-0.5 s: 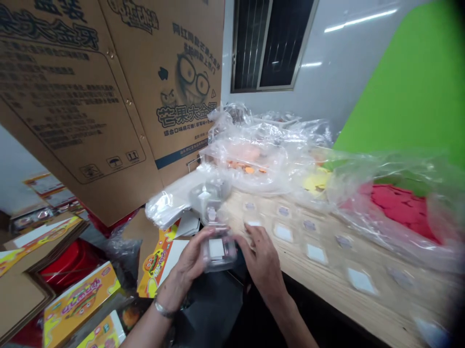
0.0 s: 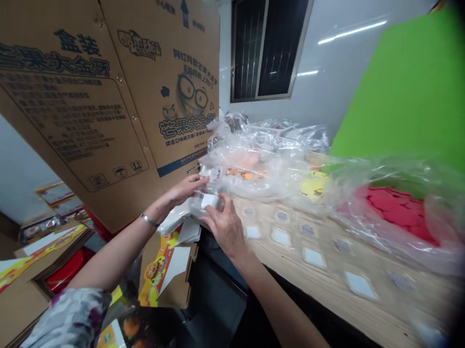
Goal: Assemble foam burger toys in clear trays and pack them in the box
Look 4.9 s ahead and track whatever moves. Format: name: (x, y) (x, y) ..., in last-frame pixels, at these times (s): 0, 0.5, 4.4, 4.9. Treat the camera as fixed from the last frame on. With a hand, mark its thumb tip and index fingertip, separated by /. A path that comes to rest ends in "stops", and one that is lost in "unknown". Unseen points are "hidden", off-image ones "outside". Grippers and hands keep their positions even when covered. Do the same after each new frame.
left hand: (211, 180)/(210, 183) (215, 183)/(210, 186) (261, 159)/(263, 160) (284, 187)/(292, 183)
right hand: (204, 217)/(206, 209) (199, 212)/(205, 197) (281, 177)/(278, 177) (314, 186)/(316, 196)

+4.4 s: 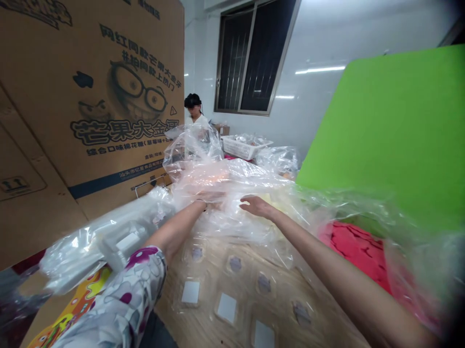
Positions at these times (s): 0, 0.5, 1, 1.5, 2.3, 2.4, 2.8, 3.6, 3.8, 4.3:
stack of orange foam discs: hidden (239, 236) outside outside outside outside outside outside outside hidden
left hand: (222, 180)/(225, 182) (233, 231)/(244, 225) outside outside outside outside outside outside (240, 345)/outside (212, 332)/(234, 332)
right hand: (241, 206)/(240, 203) (266, 238)/(269, 249) outside outside outside outside outside outside outside outside

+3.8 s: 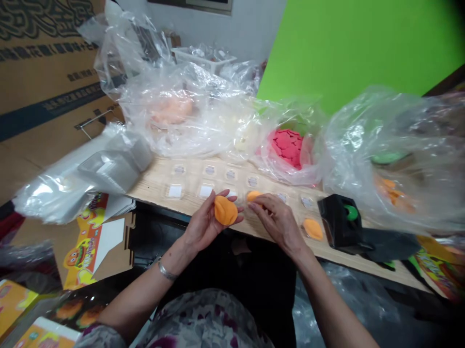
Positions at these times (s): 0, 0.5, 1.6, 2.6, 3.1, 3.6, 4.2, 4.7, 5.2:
orange foam disc: hidden (205, 211) (191, 186) hidden hidden hidden hidden hidden hidden
left hand: (216, 193)/(230, 192) (199, 194)/(212, 191) (169, 198)/(176, 192) (281, 173)/(295, 164) (370, 186)/(370, 188) (350, 189)/(345, 189) stops
right hand: (248, 205)/(246, 206) (235, 189)/(237, 191) (200, 192)/(202, 195) (385, 193)/(382, 191) (380, 204)/(368, 202) unknown

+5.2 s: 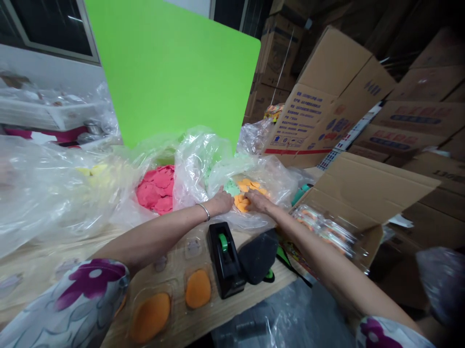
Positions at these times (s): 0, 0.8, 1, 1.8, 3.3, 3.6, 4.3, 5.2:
orange foam disc: (46, 323) (46, 323) (46, 323) (46, 323) (46, 323) (46, 323) (42, 332) (47, 337)
orange foam disc: hidden (158, 245) outside outside outside stops
orange foam disc: (243, 202) (198, 243) (135, 291) outside (246, 188) hidden hidden hidden
left hand: (233, 207)/(231, 205) (147, 251)/(157, 238) outside outside outside outside outside (53, 200)/(54, 182)
right hand: (249, 208)/(245, 201) (198, 238)/(197, 234) (135, 293)/(147, 274) outside/(34, 343) (242, 180)/(249, 180) unknown

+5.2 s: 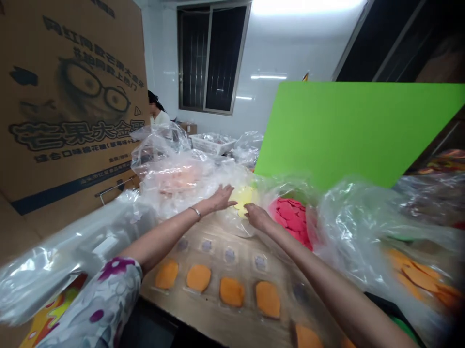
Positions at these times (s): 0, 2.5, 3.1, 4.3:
stack of yellow foam discs: hidden hidden (251, 236) (310, 346)
left hand: (236, 202)/(236, 191) (233, 178)/(230, 177) (258, 234)/(256, 228) (311, 331)/(313, 320)
right hand: (247, 214)/(244, 209) (251, 209)/(248, 205) (265, 243)/(261, 238) outside/(331, 332)

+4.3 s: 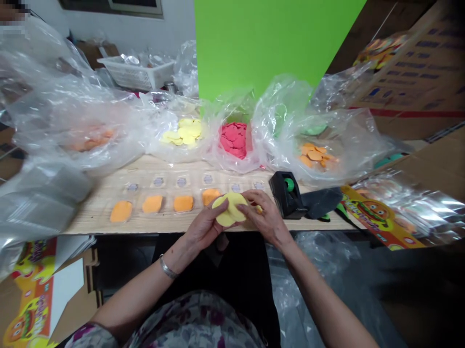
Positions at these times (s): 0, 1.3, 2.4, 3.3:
stack of yellow foam discs: (227, 210) (174, 208) (139, 221) (102, 232)
left hand: (227, 202)/(232, 197) (172, 202)/(174, 196) (126, 212)/(139, 204) (83, 227)/(103, 215)
right hand: (241, 205)/(243, 198) (209, 191)/(215, 191) (172, 214)/(173, 215) (145, 210)/(147, 214)

